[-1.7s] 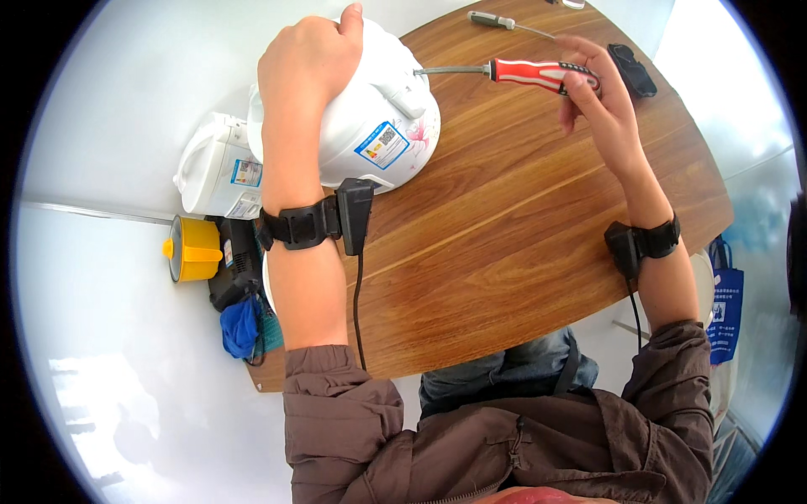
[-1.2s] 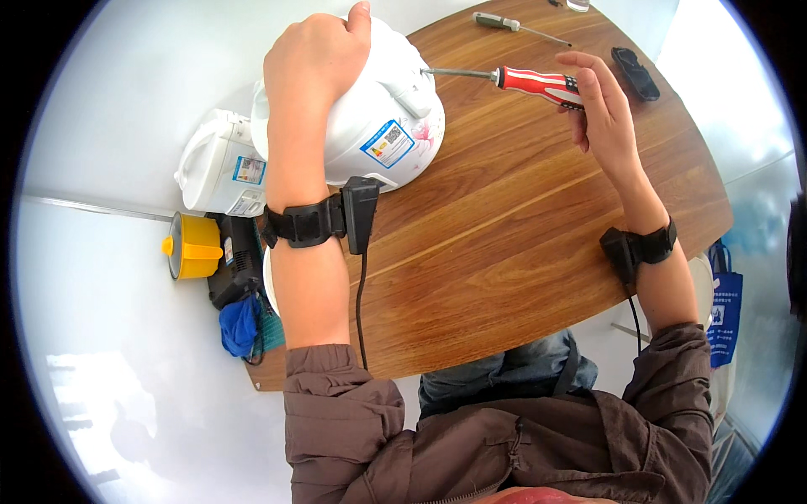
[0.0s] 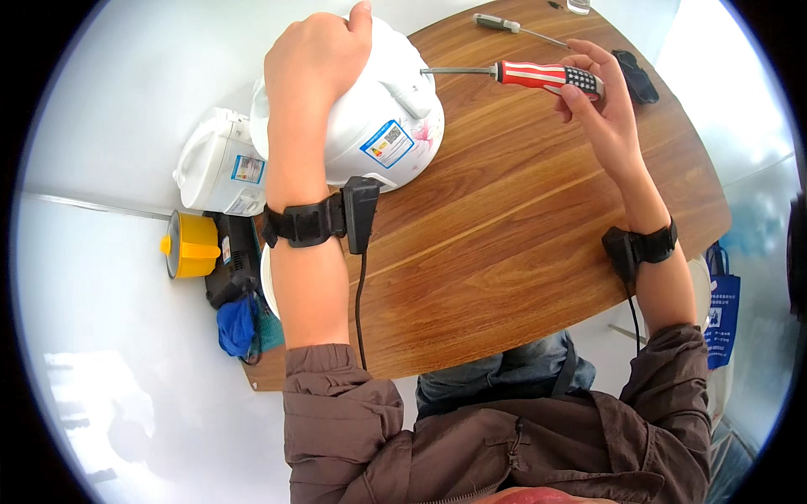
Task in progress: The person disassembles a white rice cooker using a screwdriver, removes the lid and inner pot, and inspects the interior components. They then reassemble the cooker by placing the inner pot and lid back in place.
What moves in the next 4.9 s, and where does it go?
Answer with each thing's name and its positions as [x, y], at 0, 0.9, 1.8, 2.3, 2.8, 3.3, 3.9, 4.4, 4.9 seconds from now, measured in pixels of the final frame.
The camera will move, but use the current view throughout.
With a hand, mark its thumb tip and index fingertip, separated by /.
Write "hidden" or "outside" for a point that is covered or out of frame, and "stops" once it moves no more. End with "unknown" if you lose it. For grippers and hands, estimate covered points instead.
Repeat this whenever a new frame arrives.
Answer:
red and white flag-pattern screwdriver: [523, 74] [519, 84] [519, 86] [511, 97] [530, 102] [525, 105] [538, 81] [533, 80] [530, 77]
left hand: [361, 8]/[333, 49] [358, 8]/[331, 50] [360, 11]/[334, 51] [361, 10]/[334, 49] [383, 7]/[353, 43] [385, 9]/[352, 43] [379, 9]/[353, 43] stops
right hand: [574, 72]/[561, 52] [563, 78]/[549, 86] [572, 75]/[550, 84] [535, 116]/[532, 96] [551, 120]/[544, 90] [553, 113]/[539, 103] [585, 94]/[589, 67] [583, 85]/[577, 72] [585, 77]/[572, 68]

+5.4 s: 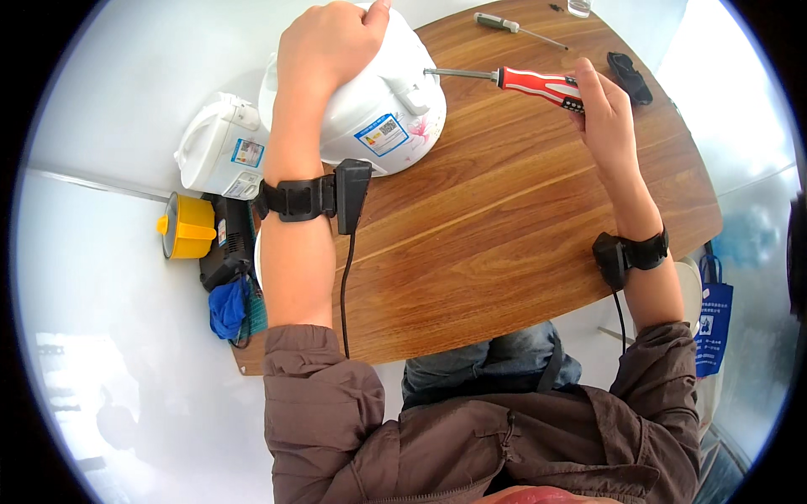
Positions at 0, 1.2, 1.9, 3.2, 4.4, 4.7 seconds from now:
red and white flag-pattern screwdriver: [522, 81] [521, 89] [521, 86] [510, 96] [515, 89] [515, 92]
right hand: [571, 65]/[558, 86] [568, 87]/[567, 85] [577, 63]/[553, 84] [544, 82]/[537, 106] [533, 104]/[537, 79] [533, 108]/[536, 83]

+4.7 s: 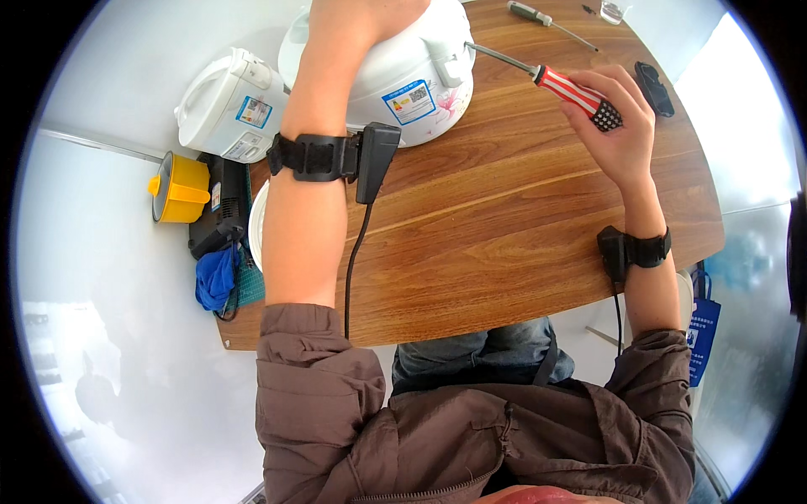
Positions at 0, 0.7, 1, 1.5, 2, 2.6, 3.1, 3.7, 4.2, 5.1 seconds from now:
red and white flag-pattern screwdriver: [552, 81] [549, 85] [547, 85] [561, 75] [565, 70] [571, 65] [558, 70] [564, 80] [561, 88] [549, 87]
white rice cooker with pink flower print: [388, 68] [390, 68] [390, 71] [392, 69] [419, 69] [433, 61] stops
small round white steam valve cap: hidden hidden hidden hidden hidden hidden [313, 111] [312, 111] [312, 111] [302, 99]
left hand: outside outside outside outside outside/[418, 4] outside [335, 113]/[313, 97] [393, 157]/[374, 138] [397, 156]/[381, 137] [333, 111]/[327, 98]
right hand: [568, 99]/[575, 76] [571, 91]/[567, 87] [573, 87]/[560, 89] [593, 76]/[565, 76] [591, 73]/[569, 74] [599, 73]/[575, 72] [586, 77]/[568, 74] [576, 85]/[583, 74] [572, 99]/[580, 78] [559, 94]/[569, 79]

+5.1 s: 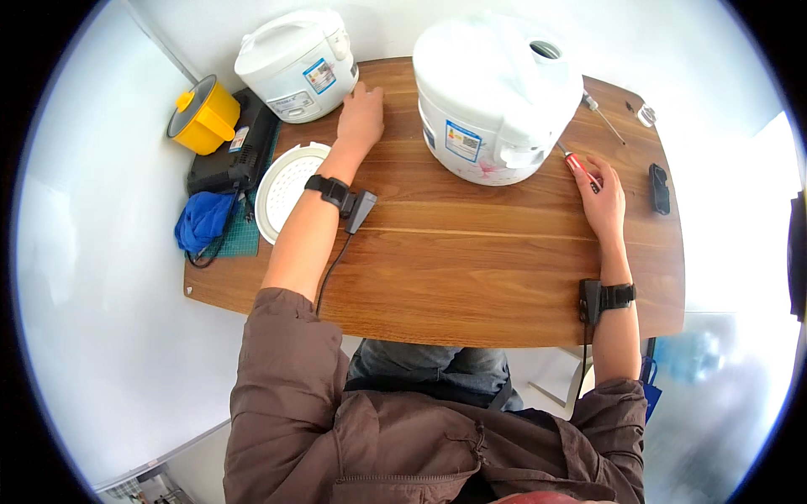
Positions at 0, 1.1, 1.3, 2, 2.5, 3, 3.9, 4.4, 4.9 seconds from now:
white rice cooker with pink flower print: [494, 106] [494, 106] [494, 106] [494, 106] [494, 106] [480, 105] [468, 102] [451, 111] [456, 118]
small round white steam valve cap: [358, 88] outside [481, 103] [441, 201] [438, 203] stops
left hand: [377, 111]/[378, 97] outside [484, 79]/[503, 86] [468, 220]/[452, 197] [462, 214]/[452, 189] [449, 181]/[426, 147] [412, 155]/[398, 130] [402, 151]/[390, 125] [397, 148]/[384, 125]
right hand: [578, 170]/[590, 161] [573, 169]/[583, 161] [577, 173]/[586, 160] [590, 172]/[590, 164] [562, 57]/[572, 44] [509, 9]/outside [651, 49]/[634, 30] [598, 16]/[581, 3] [572, 56]/[578, 44]

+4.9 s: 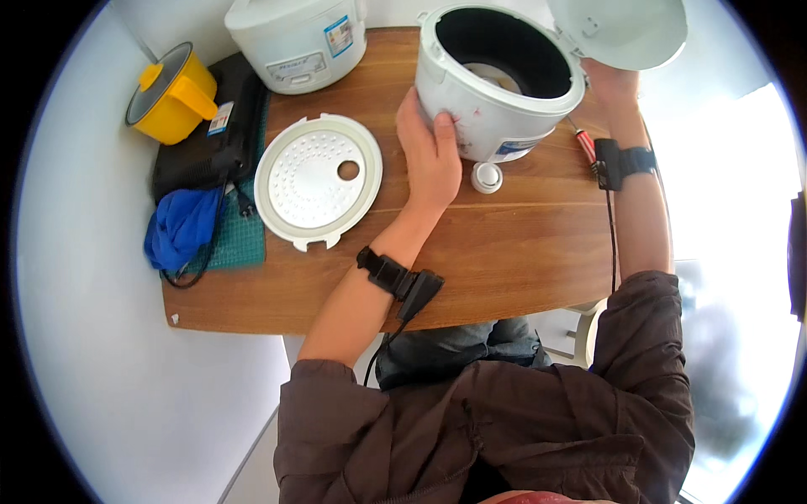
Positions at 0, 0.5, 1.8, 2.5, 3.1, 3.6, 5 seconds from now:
white rice cooker with pink flower print: [497, 91] [497, 87] [548, 101] stops
round dimpled metal inner lid with white rim: [318, 180] [318, 180] [364, 189] [299, 142] [409, 80] outside [474, 30]
left hand: [445, 117]/[419, 93] [450, 116]/[416, 89] [367, 240]/[384, 219] [212, 192]/[226, 168] [257, 105]/[286, 79] outside outside
right hand: [590, 43]/[592, 32] [568, 130]/[570, 122] [491, 195]/[498, 169] [490, 201]/[494, 166] [536, 175]/[545, 150] [631, 112]/[662, 87] [576, 175]/[562, 142]

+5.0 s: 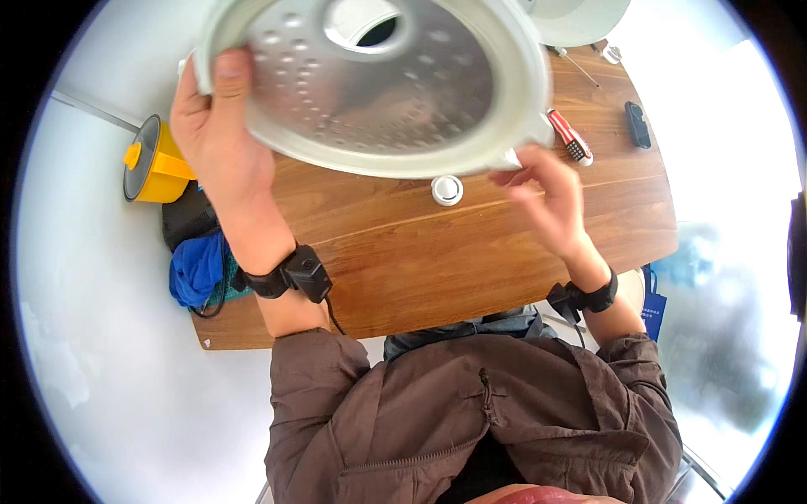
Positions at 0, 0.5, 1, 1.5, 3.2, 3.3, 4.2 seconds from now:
white rice cooker with pink flower print: [555, 31] [555, 31] [555, 31] [555, 31] [555, 31] [555, 31] [418, 109]
round dimpled metal inner lid with white rim: [372, 69] [332, 77] [431, 37] outside outside outside outside
left hand: [224, 55]/[236, 29] [215, 75]/[224, 60] [317, 50]/[336, 40] [398, 7]/outside outside outside outside
right hand: [515, 197]/[507, 153] [455, 210]/[460, 172] [540, 116]/[523, 86] [625, 36]/[605, 28] [558, 1]/outside [568, 4]/outside outside

